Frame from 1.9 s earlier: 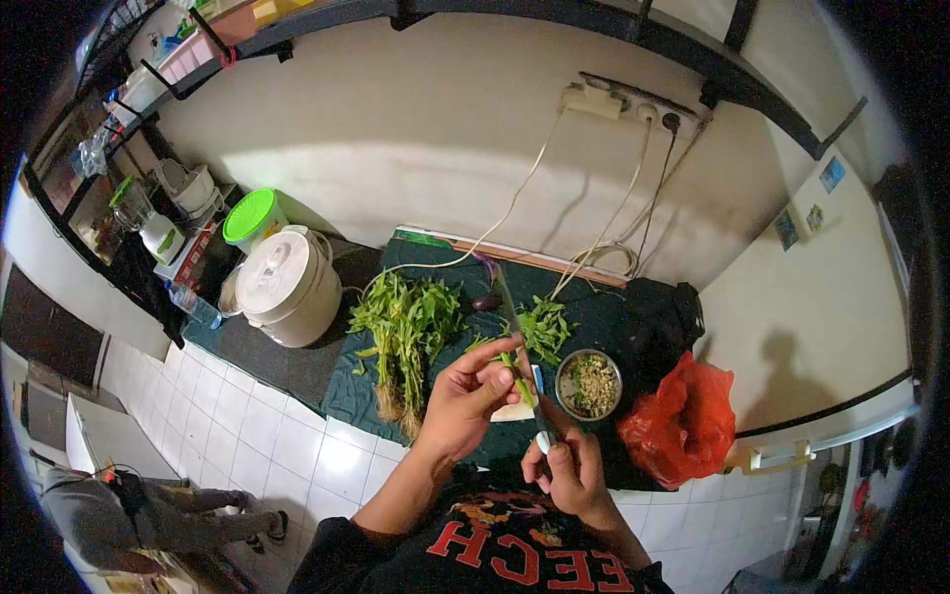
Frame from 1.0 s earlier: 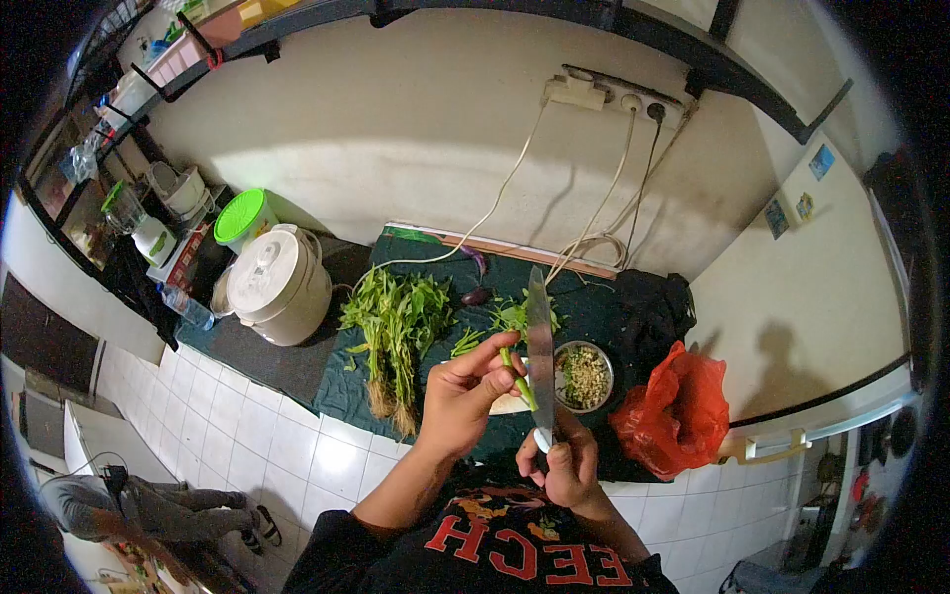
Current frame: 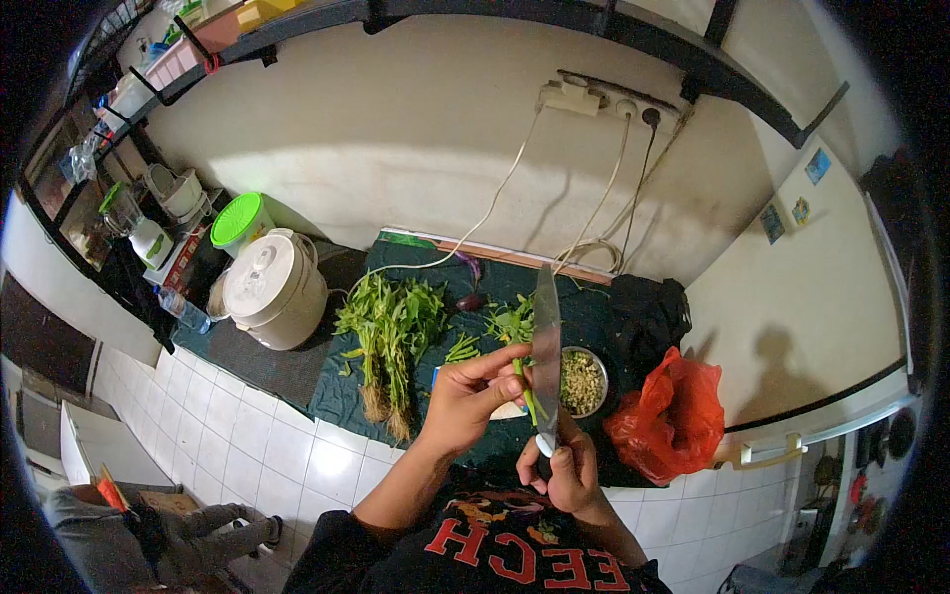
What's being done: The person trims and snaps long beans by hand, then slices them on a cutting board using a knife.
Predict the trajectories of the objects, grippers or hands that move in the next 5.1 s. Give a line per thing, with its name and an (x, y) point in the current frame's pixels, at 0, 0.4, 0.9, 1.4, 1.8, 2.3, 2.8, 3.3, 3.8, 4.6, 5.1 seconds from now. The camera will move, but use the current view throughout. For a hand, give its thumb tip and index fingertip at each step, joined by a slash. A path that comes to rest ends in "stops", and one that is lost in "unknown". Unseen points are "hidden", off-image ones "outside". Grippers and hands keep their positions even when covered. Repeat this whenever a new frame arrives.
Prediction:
large kitchen knife with black handle: (546, 377) (549, 377) (549, 371) (559, 359) (558, 375) (551, 390) (547, 392) (546, 387) (510, 361) (501, 401) (542, 417)
short green vegetable stem piece: (525, 391) (529, 397) (534, 402) (540, 388) (538, 411) (538, 425) (540, 429) (538, 433) hidden hidden (514, 370)
left hand: (522, 383)/(525, 346) (527, 392)/(527, 353) (529, 399)/(531, 361) (522, 376)/(525, 356) (526, 392)/(531, 374) (524, 408)/(528, 390) (528, 416)/(530, 400) (529, 420)/(535, 404) (512, 405)/(524, 388) (497, 410)/(506, 412) (509, 364)/(507, 360)
right hand: (564, 447)/(531, 399) (568, 449)/(528, 408) (561, 444)/(528, 404) (578, 424)/(529, 423) (572, 442)/(535, 404) (558, 462)/(532, 409) (548, 463)/(544, 403) (546, 453)/(542, 407) (522, 416)/(539, 387) (507, 420)/(500, 420) (544, 436)/(546, 425)

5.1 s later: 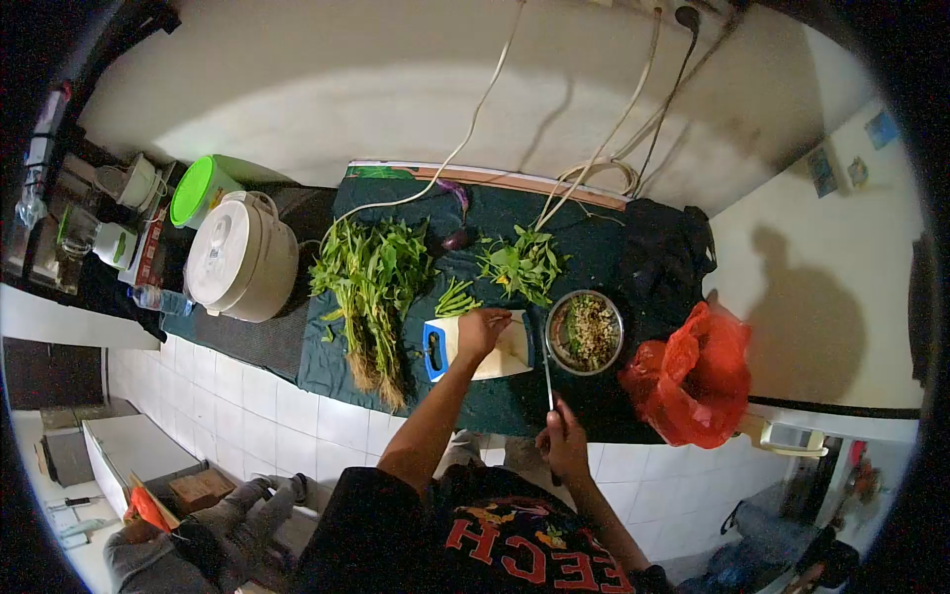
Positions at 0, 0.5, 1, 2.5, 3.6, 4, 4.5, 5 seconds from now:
large kitchen knife with black handle: (548, 389) (529, 412) (519, 403) (407, 512) (412, 484) (418, 470) (417, 477) (426, 481)
short green vegetable stem piece: hidden hidden (470, 383) (418, 499) (430, 474) (421, 479) (419, 492) (418, 491)
left hand: (508, 320)/(506, 314) (480, 352)/(480, 344) (473, 385)/(472, 381) (414, 515)/(416, 494) (422, 481)/(421, 463) (419, 487)/(416, 472) stops
right hand: (551, 414)/(553, 397) (537, 447)/(546, 431) (522, 421)/(522, 406) (436, 566)/(413, 522) (427, 544)/(425, 488) (427, 534)/(431, 475) (427, 550)/(429, 481) (441, 546)/(430, 487)

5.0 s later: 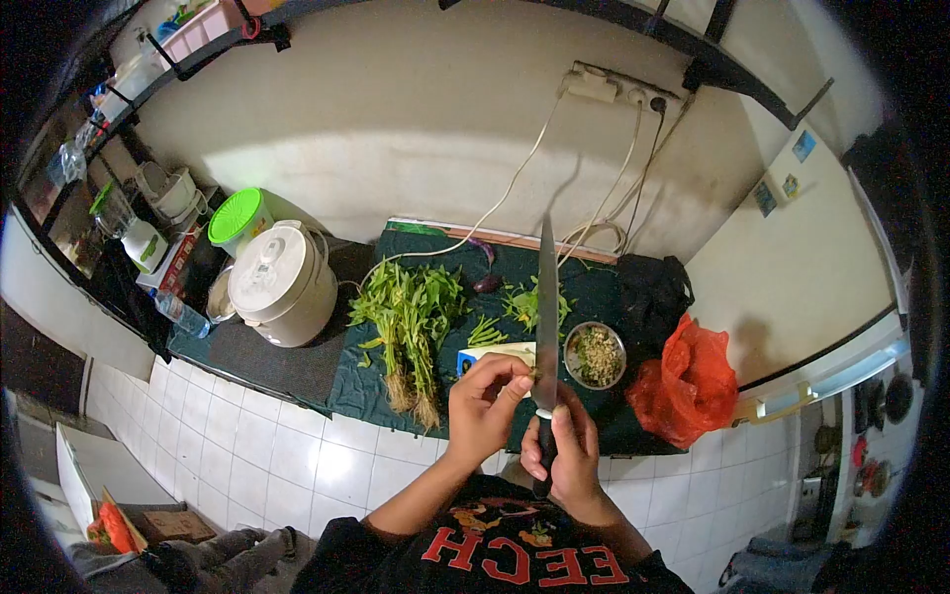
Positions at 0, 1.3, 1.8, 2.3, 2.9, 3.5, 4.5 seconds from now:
large kitchen knife with black handle: (546, 353) (550, 379) (561, 384) (543, 390) (555, 407) (566, 400) (583, 404)
short green vegetable stem piece: (530, 382) (545, 410) (553, 409) (530, 396) (532, 402) (542, 401) (559, 410)
left hand: (529, 380)/(525, 371) (538, 407)/(533, 399) (542, 423)/(540, 412) (516, 396)/(518, 370) (522, 404)/(513, 365) (533, 409)/(527, 364) (553, 418)/(546, 374)
right hand: (564, 405)/(541, 374) (560, 443)/(550, 400) (567, 452)/(554, 411) (553, 464)/(543, 415) (566, 474)/(547, 412) (568, 465)/(556, 408) (589, 469)/(563, 410)

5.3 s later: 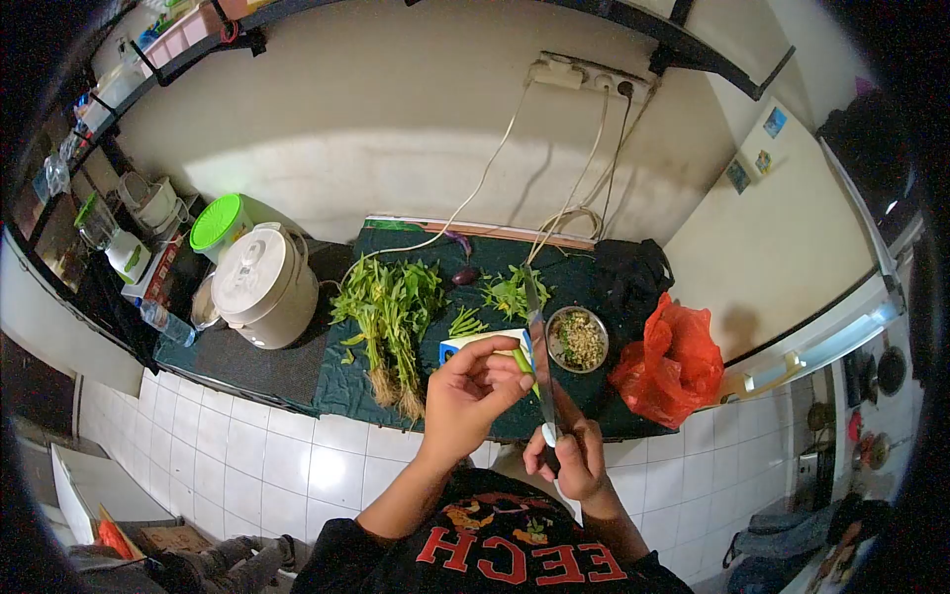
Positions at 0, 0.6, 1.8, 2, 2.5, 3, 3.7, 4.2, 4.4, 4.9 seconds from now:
large kitchen knife with black handle: (542, 376) (542, 366) (559, 370) (559, 367) (554, 354) (560, 357) (584, 323) (553, 294) (550, 287) (517, 321)
short green vegetable stem piece: (528, 373) (528, 377) (548, 389) (548, 386) (540, 374) (543, 372) (569, 365) (557, 344) (552, 343) (494, 340)
left hand: (524, 380)/(514, 342) (521, 388)/(516, 347) (538, 389)/(535, 354) (540, 388)/(535, 353) (527, 362)/(525, 335) (529, 362)/(529, 339) (560, 352)/(561, 332) (548, 331)/(551, 315) (543, 332)/(546, 316) (487, 331)/(488, 328)
right hand: (566, 436)/(547, 376) (568, 430)/(534, 389) (580, 431)/(550, 387) (578, 428)/(550, 384) (571, 414)/(538, 384) (570, 412)/(530, 403) (591, 376)/(562, 348) (572, 345)/(564, 305) (569, 328)/(557, 303) (528, 316)/(506, 331)

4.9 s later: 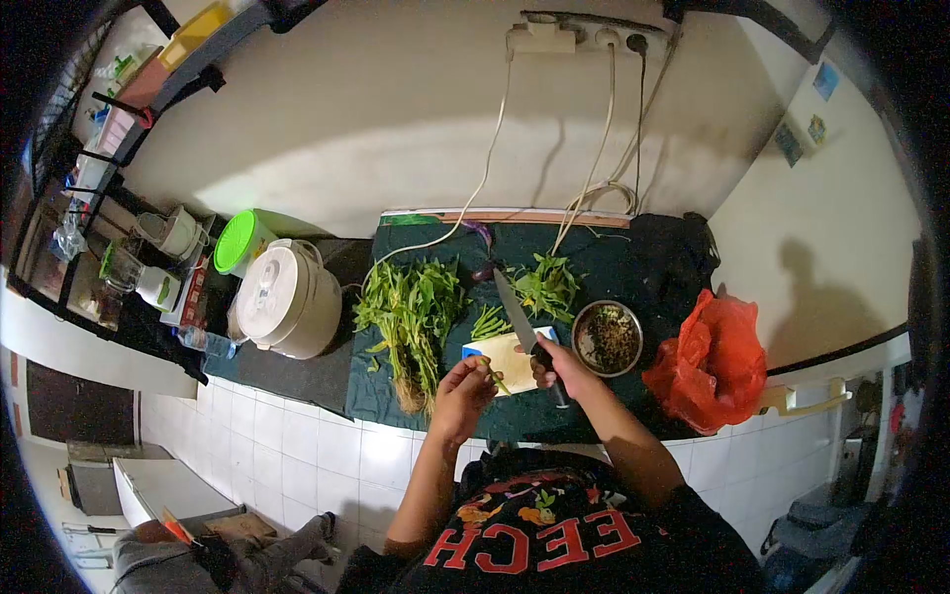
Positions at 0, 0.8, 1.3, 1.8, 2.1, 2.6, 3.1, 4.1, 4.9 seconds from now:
large kitchen knife with black handle: (528, 339) (551, 360) (567, 358) (574, 368) (579, 368) (577, 367) (584, 355) (585, 364) (574, 386)
short green vegetable stem piece: (491, 376) (494, 387) (525, 376) (550, 385) (556, 393) (552, 389) (559, 377) (561, 384) (560, 401)
left hand: (483, 367)/(486, 362) (495, 394)/(496, 389) (530, 380)/(523, 369) (547, 397)/(542, 382) (552, 404)/(548, 387) (549, 395)/(546, 382) (555, 386)/(553, 372) (562, 390)/(555, 380) (558, 392)/(549, 398)
right hand: (539, 334)/(517, 349) (568, 360)/(542, 389) (596, 377)/(568, 423) (602, 409)/(555, 404) (608, 413)/(561, 398) (609, 415)/(562, 384) (621, 403)/(569, 374) (623, 418)/(570, 386) (607, 453)/(576, 403)

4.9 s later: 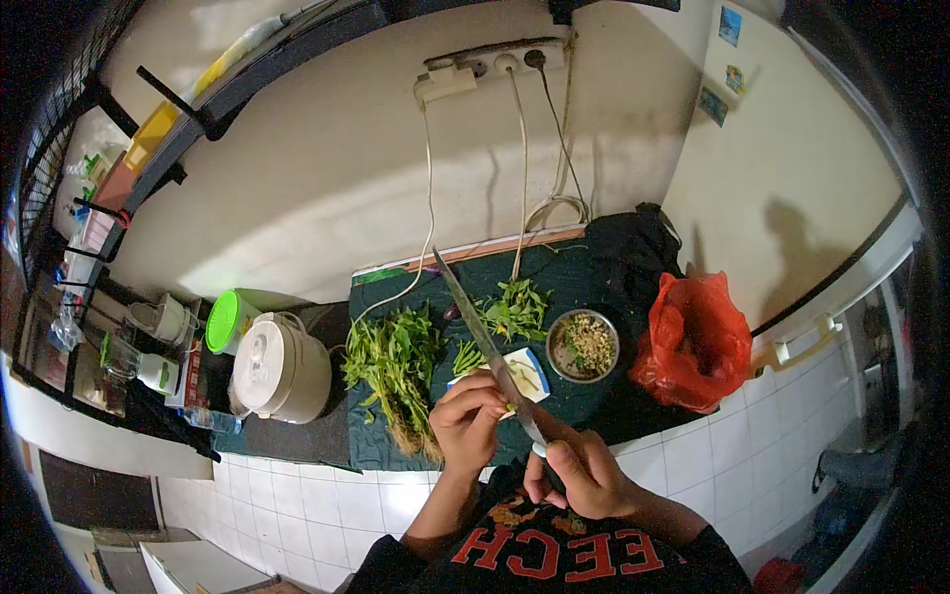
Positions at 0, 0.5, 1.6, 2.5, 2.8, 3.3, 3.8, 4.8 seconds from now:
large kitchen knife with black handle: (508, 391) (511, 392) (534, 390) (533, 372) (547, 363) (547, 371) (548, 374) (566, 365)
short green vegetable stem piece: (509, 408) (516, 410) (518, 398) (533, 394) (535, 383) (545, 395) (551, 401) (563, 404)
left hand: (506, 401)/(499, 408) (512, 411)/(508, 394) (521, 402)/(514, 381) (521, 383)/(529, 374) (520, 375)/(529, 361) (519, 377)/(530, 362) (528, 382)/(536, 365) (543, 383)/(541, 357)
right hand: (550, 445)/(518, 406) (549, 456)/(524, 437) (564, 445)/(534, 396) (568, 431)/(541, 385) (574, 425)/(540, 392) (566, 434)/(539, 394) (576, 439)/(551, 384) (590, 429)/(558, 395)

